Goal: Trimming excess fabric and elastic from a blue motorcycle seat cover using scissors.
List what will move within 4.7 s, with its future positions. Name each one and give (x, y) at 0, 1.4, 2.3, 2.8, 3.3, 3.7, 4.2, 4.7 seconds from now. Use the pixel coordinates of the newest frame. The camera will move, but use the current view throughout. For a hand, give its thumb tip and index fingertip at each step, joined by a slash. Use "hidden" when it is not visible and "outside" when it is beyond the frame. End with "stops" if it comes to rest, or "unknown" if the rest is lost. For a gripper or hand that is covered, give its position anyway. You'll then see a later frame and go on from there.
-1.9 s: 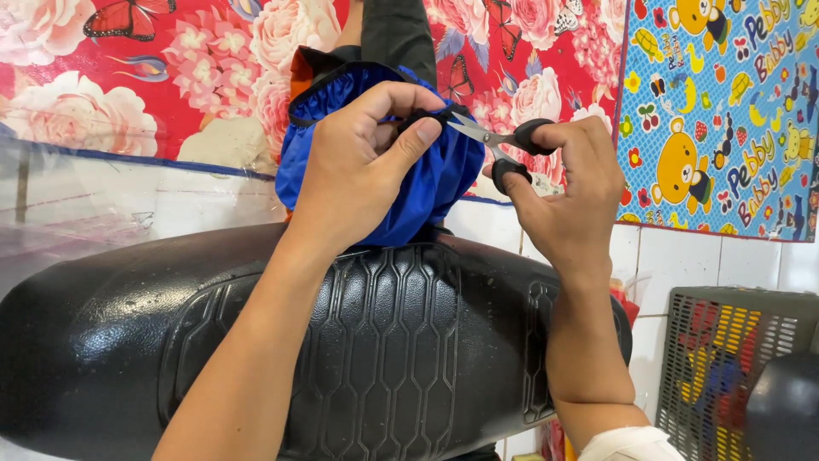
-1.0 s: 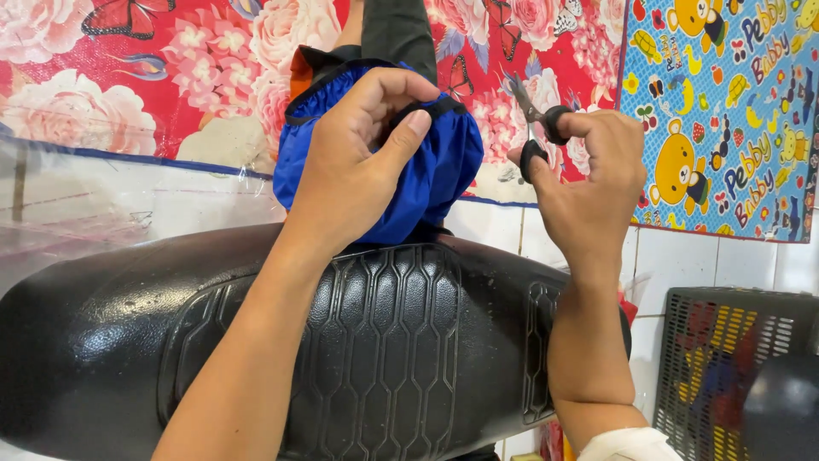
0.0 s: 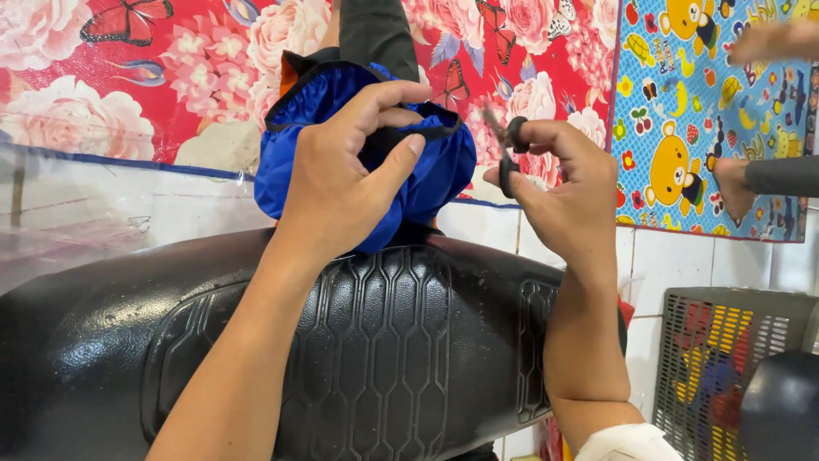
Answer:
blue seat cover with black elastic: (377, 164) (394, 168) (376, 162) (375, 160) (379, 160) (386, 162) (399, 154) (386, 149)
black-handled scissors: (504, 143) (476, 178) hidden hidden hidden hidden hidden hidden
left hand: (415, 148)/(423, 96) (387, 149)/(420, 112) (422, 165)/(428, 118) (422, 146)/(442, 111) (423, 165)/(433, 146) (381, 108)/(381, 122) (307, 61)/(329, 73) (224, 35)/(239, 35)
right hand: (496, 172)/(519, 136) (483, 191)/(490, 183) (496, 134)/(509, 153) (492, 141)/(507, 157) (478, 148)/(501, 143) (499, 151)/(513, 149) (537, 123)/(530, 138) (543, 118)/(530, 134)

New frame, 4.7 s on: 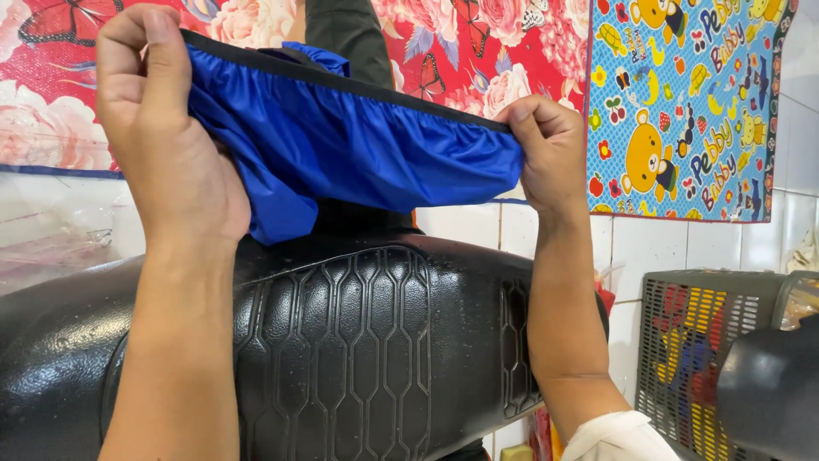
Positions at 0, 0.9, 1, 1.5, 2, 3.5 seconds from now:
blue seat cover with black elastic: (352, 143) (362, 178) (362, 176) (333, 146) (319, 143) (408, 203)
left hand: (160, 27)/(179, 27) (367, 138)/(352, 134) (323, 104)/(313, 111) (165, 10)/(171, 26) (451, 202)/(440, 112) (424, 208)/(420, 224)
right hand: (516, 107)/(504, 124) (470, 119)/(457, 158) (487, 109)/(474, 152) (501, 131)/(502, 135) (527, 127)/(468, 163) (462, 209)/(459, 200)

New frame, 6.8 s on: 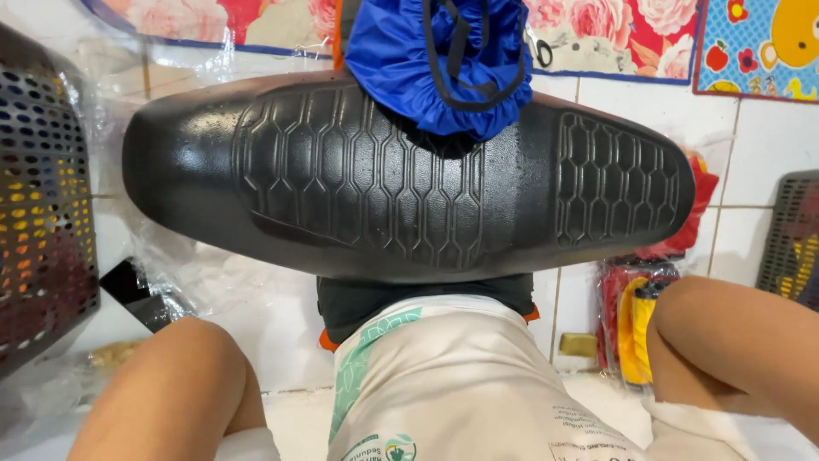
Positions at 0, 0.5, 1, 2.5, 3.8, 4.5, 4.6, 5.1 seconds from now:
blue seat cover with black elastic: (439, 64) (439, 64) (439, 64) outside outside outside stops
black-handled scissors: (537, 49) (537, 49) (537, 49) outside outside outside outside outside
left hand: (346, 165)/(339, 149) (415, 198)/(399, 162) (444, 129)/(425, 84) outside outside outside outside outside

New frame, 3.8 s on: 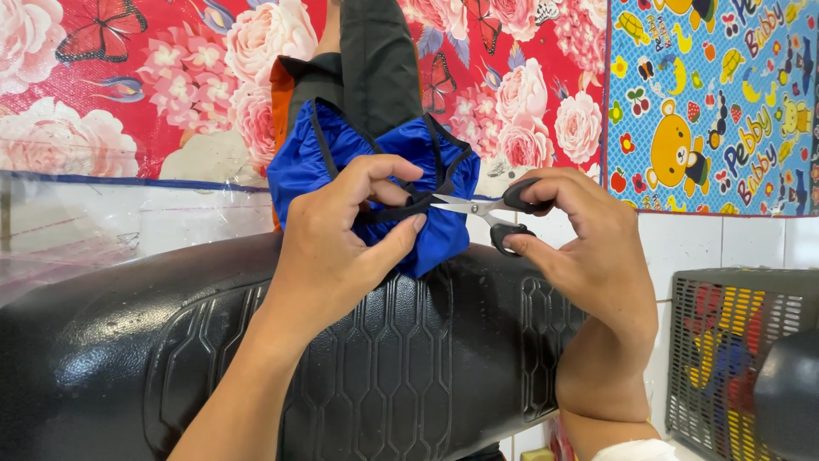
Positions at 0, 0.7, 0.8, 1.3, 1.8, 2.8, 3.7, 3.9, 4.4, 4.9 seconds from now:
blue seat cover with black elastic: (377, 186) (367, 187) (366, 187) (361, 186) (361, 180) (357, 179) (359, 179) (356, 179) stops
black-handled scissors: (484, 210) (473, 208) (477, 203) (488, 202) (474, 208) (473, 208) (481, 197) (471, 205) (461, 208) (458, 207)
left hand: (411, 225)/(412, 175) (404, 223)/(405, 175) (405, 221)/(407, 173) (406, 217)/(413, 187) (413, 220)/(415, 192) (412, 219)/(414, 193) (396, 210)/(396, 189) (400, 214)/(398, 194) (401, 223)/(401, 199) (402, 222)/(401, 201)
right hand: (506, 245)/(525, 208) (503, 233)/(526, 204) (508, 230)/(529, 202) (527, 237)/(549, 193) (519, 242)/(540, 201) (521, 244)/(540, 201) (522, 237)/(545, 194) (517, 242)/(537, 198) (511, 241)/(527, 200) (502, 238)/(524, 196)

